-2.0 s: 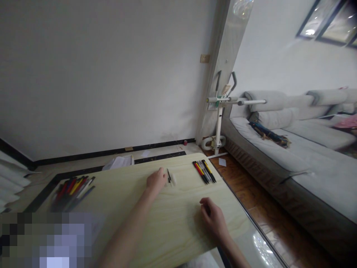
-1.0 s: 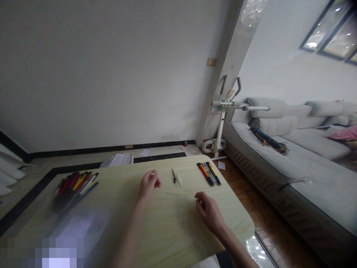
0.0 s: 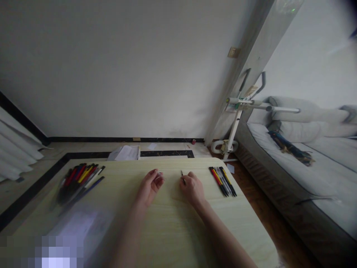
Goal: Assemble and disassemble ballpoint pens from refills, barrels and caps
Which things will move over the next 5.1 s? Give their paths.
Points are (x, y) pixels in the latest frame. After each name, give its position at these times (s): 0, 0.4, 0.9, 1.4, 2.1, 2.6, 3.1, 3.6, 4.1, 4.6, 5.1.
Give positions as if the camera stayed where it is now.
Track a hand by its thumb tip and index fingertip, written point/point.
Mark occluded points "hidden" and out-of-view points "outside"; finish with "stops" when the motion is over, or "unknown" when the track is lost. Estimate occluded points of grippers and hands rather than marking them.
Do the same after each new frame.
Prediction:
small white pen click part: hidden hidden (168, 183) (171, 185) (176, 176) (171, 178) (171, 180) (168, 183) (168, 183) hidden hidden
right hand: (182, 180)/(181, 180) (176, 182)/(175, 180) (168, 185)/(169, 189) (171, 185)/(169, 186) (177, 180)/(174, 177) (176, 181)/(172, 178) (174, 183)/(172, 181) (172, 186)/(169, 184) (171, 187)/(168, 186) (181, 179)/(178, 176) (189, 179)/(185, 181)

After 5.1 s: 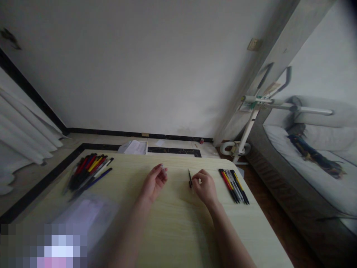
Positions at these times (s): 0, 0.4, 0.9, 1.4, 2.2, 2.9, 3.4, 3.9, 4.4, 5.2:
clear pen barrel: (163, 169) (159, 168) (154, 168) (155, 169) stops
small black pen plunger: (190, 184) (190, 184) (190, 185) (191, 185) (186, 185) (184, 185) (179, 189) (172, 191) (170, 192) (174, 191)
left hand: (162, 169)/(162, 166) (158, 168)/(159, 164) (152, 167)/(152, 164) (154, 168)/(154, 164) (156, 168)/(156, 164) stops
right hand: (196, 179)/(192, 181) (195, 182)/(190, 185) (194, 183)/(189, 187) (196, 182)/(191, 186) (193, 184)/(187, 186) (186, 186)/(183, 186) (181, 190)/(179, 191) (174, 194)/(171, 194) (172, 195)/(171, 198) (176, 194)/(174, 198)

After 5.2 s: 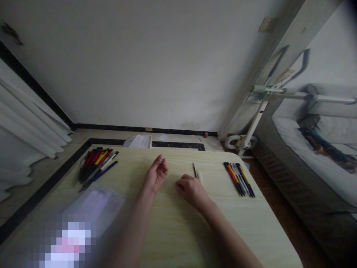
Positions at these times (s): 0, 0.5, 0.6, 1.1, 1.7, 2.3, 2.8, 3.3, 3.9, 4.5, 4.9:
clear pen barrel: (162, 161) (162, 162) (163, 162) (166, 163) (169, 165) stops
small black pen plunger: (178, 183) (179, 183) (179, 181) (181, 174) (181, 171) stops
left hand: (161, 162)/(161, 156) (162, 162)/(161, 157) (163, 162)/(162, 157) (168, 163)/(167, 158) (169, 162)/(169, 159) (171, 163)/(171, 160) (172, 164)/(168, 158) stops
right hand: (180, 186)/(178, 190) (182, 186)/(178, 185) (182, 186)/(177, 183) (184, 176)/(180, 176) (185, 174)/(184, 172) stops

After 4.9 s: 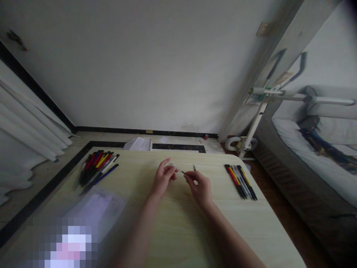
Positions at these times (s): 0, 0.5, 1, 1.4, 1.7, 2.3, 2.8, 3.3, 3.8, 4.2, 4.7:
thin black pen refill: (195, 170) (195, 170) (195, 170) (195, 170) (195, 170) (195, 172) (195, 172) (193, 172) (190, 173) (189, 174) (186, 177)
small black pen plunger: (184, 173) (183, 172) (176, 168) hidden hidden hidden hidden hidden hidden hidden hidden
left hand: (175, 168)/(171, 159) (174, 168)/(171, 160) (173, 167)/(170, 159) (165, 165)/(164, 159) (165, 165)/(164, 158) (167, 166)/(168, 161) stops
right hand: (186, 177)/(186, 176) (186, 177)/(187, 177) (187, 176)/(187, 178) (201, 168)/(202, 170) (201, 169)/(200, 170) (196, 172)/(197, 171) (198, 172)/(197, 172) (197, 173)/(196, 174) (193, 174)/(194, 176) (192, 175)/(192, 177) (190, 177)/(189, 180)

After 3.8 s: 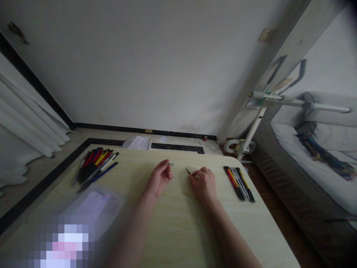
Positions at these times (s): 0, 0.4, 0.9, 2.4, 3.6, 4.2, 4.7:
thin black pen refill: (190, 173) (189, 174) (186, 177) (194, 169) (203, 168) (206, 167) (209, 166)
right hand: (192, 175)/(193, 176) (192, 175)/(191, 177) (189, 178)/(188, 180) (194, 174)/(193, 166) (200, 168)/(200, 167) (203, 167)/(202, 166) (205, 167)/(205, 166)

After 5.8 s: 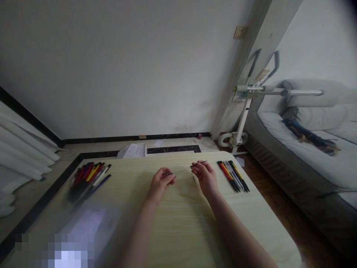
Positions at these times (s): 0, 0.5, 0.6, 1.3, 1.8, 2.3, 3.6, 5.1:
thin black pen refill: (199, 164) (196, 165) (196, 165) (194, 166) (192, 167) stops
right hand: (199, 164)/(200, 164) (198, 165)/(197, 166) (197, 165)/(196, 166) (196, 166)/(194, 167) (194, 167)/(191, 167) (193, 167)/(191, 168) (193, 167)/(190, 170) (193, 169)/(190, 171)

